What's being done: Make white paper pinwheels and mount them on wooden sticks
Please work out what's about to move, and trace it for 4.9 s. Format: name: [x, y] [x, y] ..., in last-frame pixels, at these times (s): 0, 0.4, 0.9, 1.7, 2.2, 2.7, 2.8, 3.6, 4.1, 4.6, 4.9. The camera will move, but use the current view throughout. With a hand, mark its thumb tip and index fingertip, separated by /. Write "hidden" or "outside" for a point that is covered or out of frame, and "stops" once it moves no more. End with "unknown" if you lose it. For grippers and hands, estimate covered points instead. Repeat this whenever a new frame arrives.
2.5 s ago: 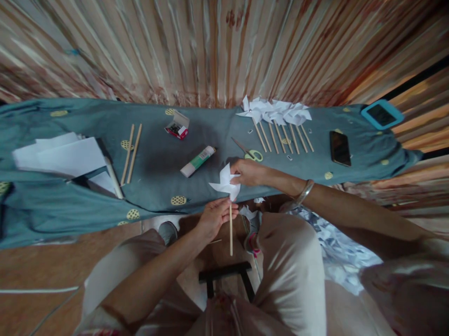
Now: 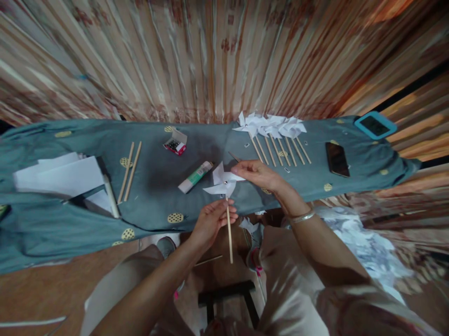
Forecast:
white paper pinwheel on a wooden stick: [225, 186] [219, 168] [209, 159] [215, 156] [235, 170] [226, 163] [225, 163] [220, 160] [218, 160] [225, 163] [231, 167]
left hand: [234, 201]/[234, 204] [227, 183]/[226, 186] [219, 173]/[218, 174] [220, 182]/[216, 177] [233, 195]/[230, 190] [228, 188]/[224, 184] [228, 187]/[223, 183] [223, 184]/[218, 180] [222, 184]/[219, 180] [228, 186]/[224, 184] [234, 191]/[230, 188]
right hand: [230, 172]/[233, 178] [238, 164]/[235, 172] [214, 195]/[217, 197] [225, 183]/[223, 183] [251, 154]/[246, 152] [245, 159]/[245, 160] [243, 160]/[244, 161] [229, 171]/[229, 173] [227, 173]/[225, 176] [251, 155]/[249, 160] [250, 157]/[248, 157]

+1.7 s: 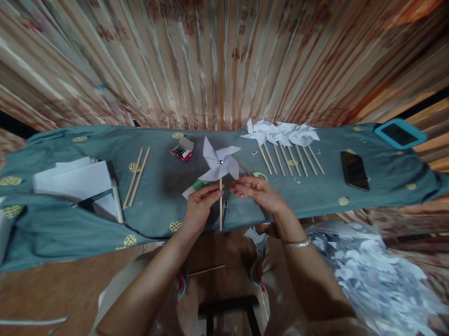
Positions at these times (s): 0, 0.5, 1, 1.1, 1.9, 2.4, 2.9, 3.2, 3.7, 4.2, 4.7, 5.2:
white paper pinwheel on a wooden stick: [221, 165] [241, 180] [233, 173] [231, 172] [226, 170] [224, 169] [231, 172] [238, 177] [238, 171] [237, 166] stops
left hand: [225, 192]/[222, 186] [239, 207]/[235, 201] [234, 199]/[229, 194] [233, 198]/[229, 193] [228, 195]/[224, 189] [228, 194]/[224, 189] [233, 197]/[230, 193] [239, 203]/[235, 198] [239, 197]/[234, 192] [240, 191]/[232, 187] stops
right hand: [230, 194]/[228, 193] [259, 165]/[254, 161] [252, 170]/[252, 169] [250, 171]/[251, 171] [235, 182]/[235, 183] [233, 184]/[231, 186] [259, 167]/[257, 170] [257, 168]/[256, 167] [254, 170]/[254, 173] [251, 174]/[251, 178] [247, 178]/[245, 182] [242, 182]/[239, 186]

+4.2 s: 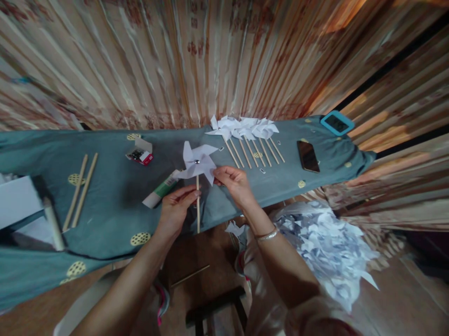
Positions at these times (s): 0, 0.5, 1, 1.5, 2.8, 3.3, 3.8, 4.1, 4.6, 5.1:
white paper pinwheel on a wooden stick: [198, 165] [196, 164] [196, 165] [197, 167] [209, 175] [207, 173] [204, 172] stops
left hand: [203, 190]/[198, 187] [204, 189]/[199, 186] [204, 189]/[200, 186] [205, 192]/[201, 188] [211, 199]/[209, 194] [210, 197]/[206, 193] stops
right hand: [211, 171]/[214, 176] [206, 176]/[209, 181] [202, 181]/[203, 185] [225, 165]/[226, 174] [221, 168]/[222, 171] [218, 171]/[220, 174] [212, 174]/[217, 179] [209, 177]/[216, 181] [206, 178]/[214, 186] [202, 181]/[209, 186]

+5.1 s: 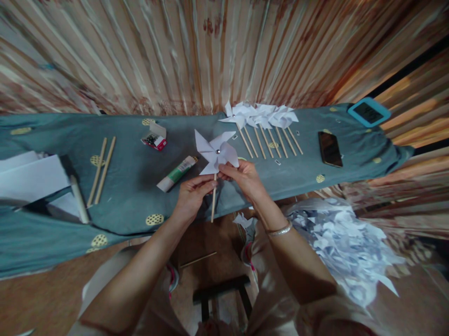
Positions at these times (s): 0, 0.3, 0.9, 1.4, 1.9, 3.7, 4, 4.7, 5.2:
white paper pinwheel on a wooden stick: [217, 155] [217, 153] [177, 134] [172, 126] [237, 103] [230, 119] stops
left hand: [220, 182]/[217, 177] [220, 180]/[216, 176] [194, 164]/[190, 159] [187, 163]/[183, 157] [192, 168]/[189, 162] unknown
right hand: [215, 166]/[221, 172] [215, 167]/[220, 173] [191, 203]/[201, 202] [197, 188]/[202, 192] [248, 148]/[248, 152] [202, 176]/[198, 170] stops

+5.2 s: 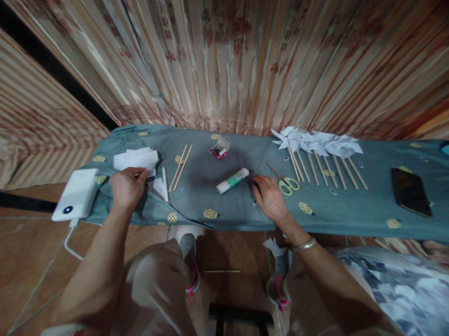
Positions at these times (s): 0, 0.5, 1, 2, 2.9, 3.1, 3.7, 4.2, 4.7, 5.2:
white paper square: [140, 162] [139, 162] [136, 149] [237, 180] [246, 192] [247, 193] [248, 195] [248, 195] [250, 195] [243, 198]
left hand: [147, 171]/[144, 171] [144, 171]/[142, 171] [129, 162]/[126, 162] [227, 194]/[231, 193] [248, 214]/[245, 205] [248, 217]/[245, 205] [246, 216]/[244, 204] [243, 219]/[245, 204] [239, 207]/[241, 204] [237, 210]/[237, 207]
right hand: [254, 186]/[251, 179] [253, 186]/[250, 179] [254, 186]/[250, 180] [256, 194]/[254, 187] [249, 212]/[247, 208] [252, 214]/[248, 207] [268, 201]/[265, 200] [259, 215]/[251, 202] [254, 212]/[249, 214] [251, 199]/[249, 203]

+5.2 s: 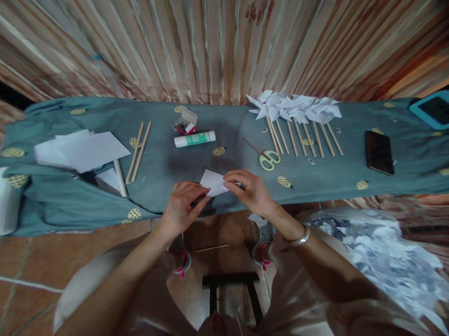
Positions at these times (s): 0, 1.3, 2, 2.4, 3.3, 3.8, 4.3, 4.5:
left hand: [209, 197]/[210, 193] [215, 213]/[218, 189] [215, 214]/[217, 191] [214, 214]/[217, 190] [213, 213]/[218, 190] [212, 212]/[218, 192] [209, 212]/[216, 192] [200, 210]/[209, 194]
right hand: [225, 183]/[223, 187] [215, 176]/[213, 175] [217, 177]/[212, 173] [217, 176]/[212, 173] [217, 180]/[214, 173] [227, 184]/[222, 174] [239, 187]/[229, 176] [239, 186]/[230, 176]

